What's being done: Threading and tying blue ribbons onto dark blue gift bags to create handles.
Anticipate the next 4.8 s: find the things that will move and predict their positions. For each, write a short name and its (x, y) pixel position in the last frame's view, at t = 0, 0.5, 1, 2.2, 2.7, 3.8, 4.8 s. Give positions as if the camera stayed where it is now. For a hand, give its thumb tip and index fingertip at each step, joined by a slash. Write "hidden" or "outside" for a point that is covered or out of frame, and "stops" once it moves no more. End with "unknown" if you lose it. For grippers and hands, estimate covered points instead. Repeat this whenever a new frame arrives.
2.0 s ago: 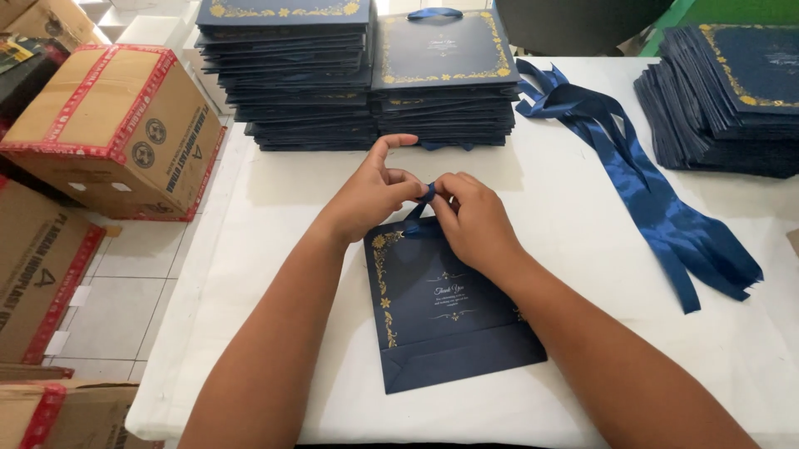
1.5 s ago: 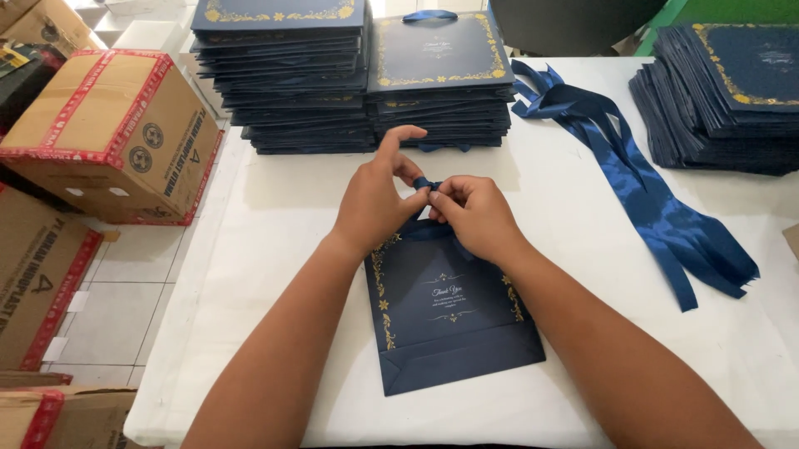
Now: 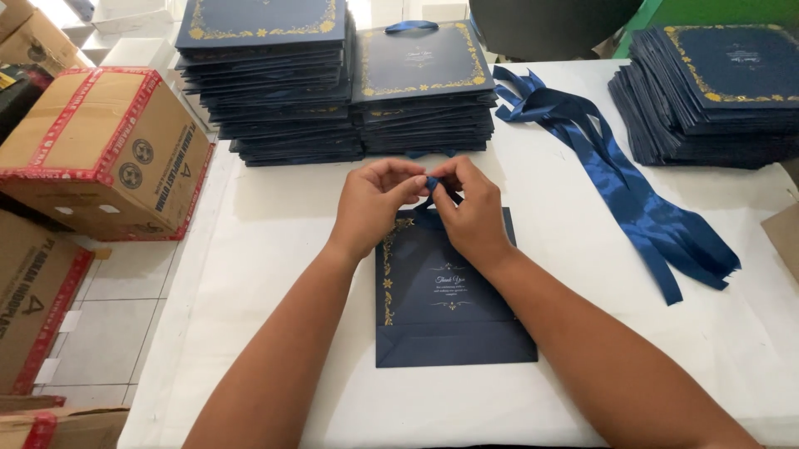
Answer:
dark blue gift bag with gold border: (452, 289) (450, 294) (450, 294) (449, 299) (447, 298) outside (510, 395)
blue satin ribbon: (428, 202) (423, 198) (424, 196) (439, 198) (437, 196) outside (503, 377)
left hand: (425, 181)/(424, 169) (405, 171)/(411, 171) (402, 167)/(408, 169) (437, 195)/(442, 198) (433, 196)/(441, 198) outside outside/(454, 423)
right hand: (436, 182)/(434, 178) (423, 181)/(426, 179) (427, 185)/(425, 190) (436, 173)/(441, 178) (443, 167)/(447, 164) outside/(759, 383) outside/(579, 411)

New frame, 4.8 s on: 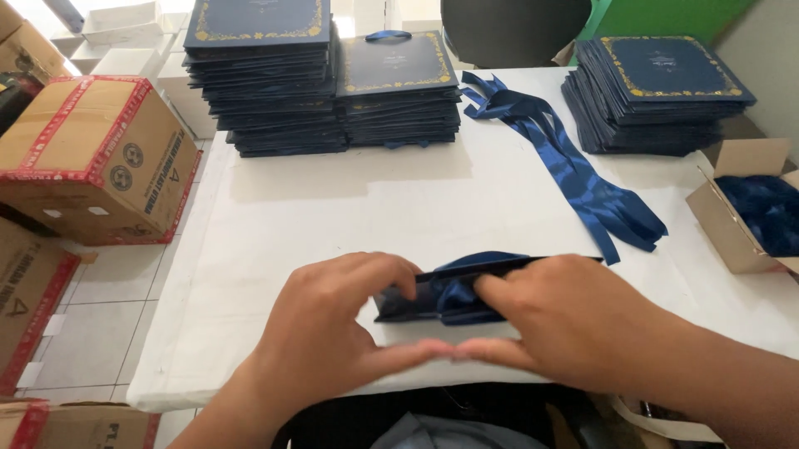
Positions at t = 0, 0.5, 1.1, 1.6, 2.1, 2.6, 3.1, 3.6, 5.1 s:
dark blue gift bag with gold border: (456, 289) (494, 270) (574, 115) (397, 45) (383, 62) (388, 55) stops
blue satin ribbon: (459, 299) (510, 299) (462, 90) (397, 21) (388, 24) stops
dark blue gift bag with gold border: (668, 66) (668, 66) (668, 66) (668, 66) (668, 66) (665, 67) (493, 158) (450, 292) (436, 294)
left hand: (449, 351)/(410, 297) (426, 291)/(440, 293) (436, 147)/(435, 133) (416, 204)/(418, 203) (417, 208)/(419, 204) (419, 207)/(421, 204) (323, 139)/(341, 172) (406, 179)/(413, 191) (413, 186)/(424, 195)
right hand: (459, 356)/(516, 314) (656, 223)/(632, 160) (581, 208)/(598, 177) (435, 57)/(407, 53) (396, 105)/(389, 74) (564, 98)/(636, 57) (540, 207)/(525, 192) (534, 289)/(515, 280) (370, 49)/(380, 50)

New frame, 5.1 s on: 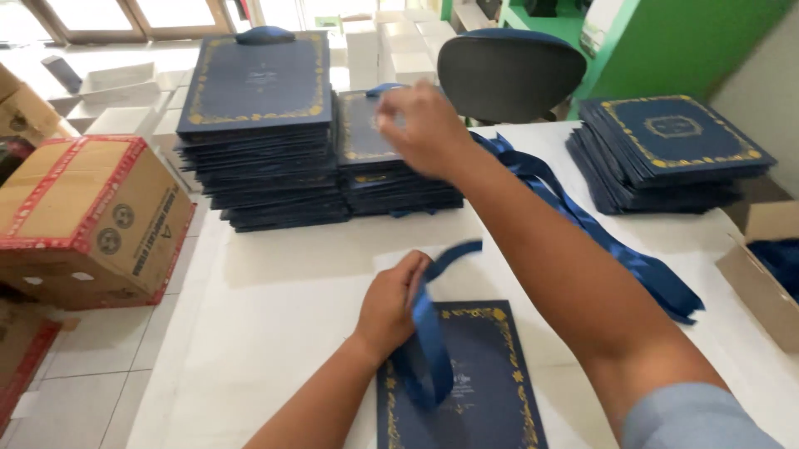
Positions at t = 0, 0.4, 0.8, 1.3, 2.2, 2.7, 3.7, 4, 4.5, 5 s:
blue satin ribbon: (431, 343) (455, 363) (457, 360) (442, 369) (538, 262) (540, 262) (539, 266) (542, 272) (542, 272) (552, 277)
left hand: (426, 264)/(436, 271) (433, 282)/(429, 285) (425, 278)/(417, 283) (412, 295)/(383, 279) (442, 250)/(442, 248) (424, 251)/(432, 237) (441, 253)/(442, 258) (442, 253)/(444, 250) (442, 267)/(444, 260) (438, 271)/(440, 262)
right hand: (375, 123)/(385, 123) (349, 137)/(361, 116) (348, 131)/(361, 112) (404, 233)/(436, 235) (444, 263)/(437, 250) (451, 263)/(447, 259) (450, 266)/(443, 262) (449, 264)/(446, 264) (449, 261)/(447, 261) (450, 257)/(448, 255)

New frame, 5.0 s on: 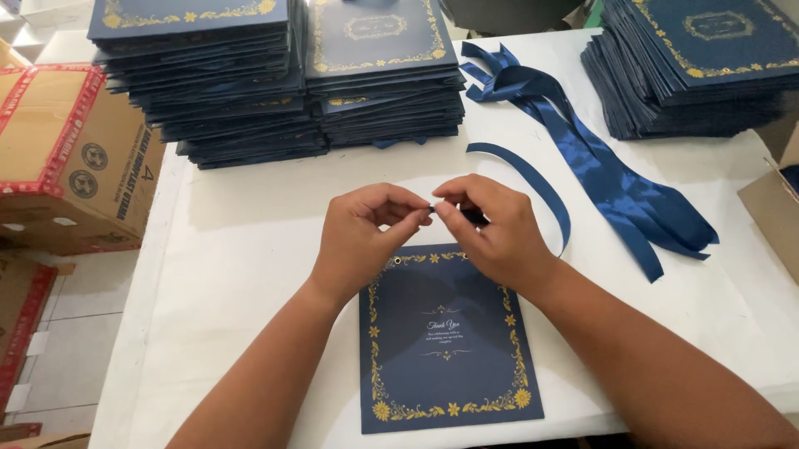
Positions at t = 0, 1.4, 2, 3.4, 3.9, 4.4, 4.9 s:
dark blue gift bag with gold border: (444, 335) (426, 333) (420, 340) (427, 336) (432, 337) (430, 334) (503, 338)
blue satin ribbon: (559, 222) (553, 220) (549, 214) (485, 247) (493, 245) (395, 210) (354, 203)
left hand: (426, 217)/(428, 206) (422, 274)/(403, 240) (394, 245)/(423, 240) (352, 196)/(345, 153) (449, 261)/(441, 238) (395, 174)/(405, 160) (221, 139)/(262, 121)
right hand: (440, 200)/(438, 198) (431, 228)/(431, 229) (428, 246)/(440, 253) (418, 261)/(417, 231) (498, 232)/(476, 215) (431, 232)/(439, 227) (438, 261)/(448, 221)

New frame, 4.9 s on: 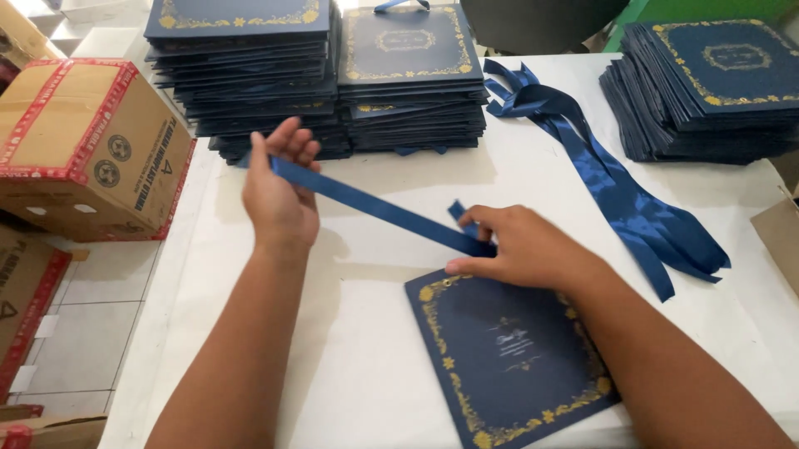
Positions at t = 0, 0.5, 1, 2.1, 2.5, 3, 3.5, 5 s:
blue satin ribbon: (375, 206) (441, 244) (471, 237) (480, 248) (494, 269) (473, 269) (467, 293) (494, 279)
left hand: (254, 137)/(293, 123) (443, 208)/(466, 169) (450, 204)/(443, 217) (452, 210)/(451, 206) (447, 214)/(451, 207) (445, 223)/(453, 217) stops
right hand: (453, 266)/(463, 228) (445, 228)/(437, 235) (477, 205)/(465, 201) (459, 213)/(456, 207) (464, 217)/(460, 214) (459, 226)/(453, 228) (464, 208)/(450, 206) (456, 218)/(456, 220)

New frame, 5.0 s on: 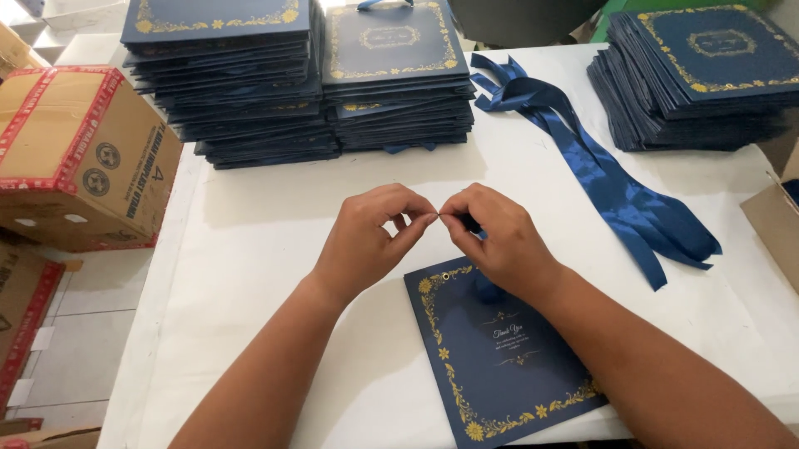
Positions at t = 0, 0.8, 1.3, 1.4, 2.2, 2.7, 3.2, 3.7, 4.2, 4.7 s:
dark blue gift bag with gold border: (508, 339) (500, 332) (491, 329) (490, 329) (485, 322) (480, 320) (471, 311) (467, 321) (478, 329) (432, 349)
blue satin ribbon: (483, 274) (465, 226) (452, 224) (451, 225) (440, 213) (441, 213) (471, 224) (435, 270) (442, 291) (429, 285)
left hand: (430, 218)/(437, 211) (438, 272)/(436, 270) (432, 263)/(430, 264) (431, 263)/(429, 263) (429, 255)/(429, 257) (432, 252)/(429, 254) (420, 257)/(430, 245) (355, 186)/(351, 157) (410, 243)/(380, 254) (388, 211)/(383, 213)
right hand: (443, 215)/(443, 217) (452, 270)/(460, 273) (444, 265)/(454, 268) (443, 264)/(453, 268) (448, 258)/(450, 263) (441, 258)/(449, 259) (434, 264)/(438, 263) (455, 225)/(435, 207) (434, 244)/(448, 244) (448, 206)/(449, 214)

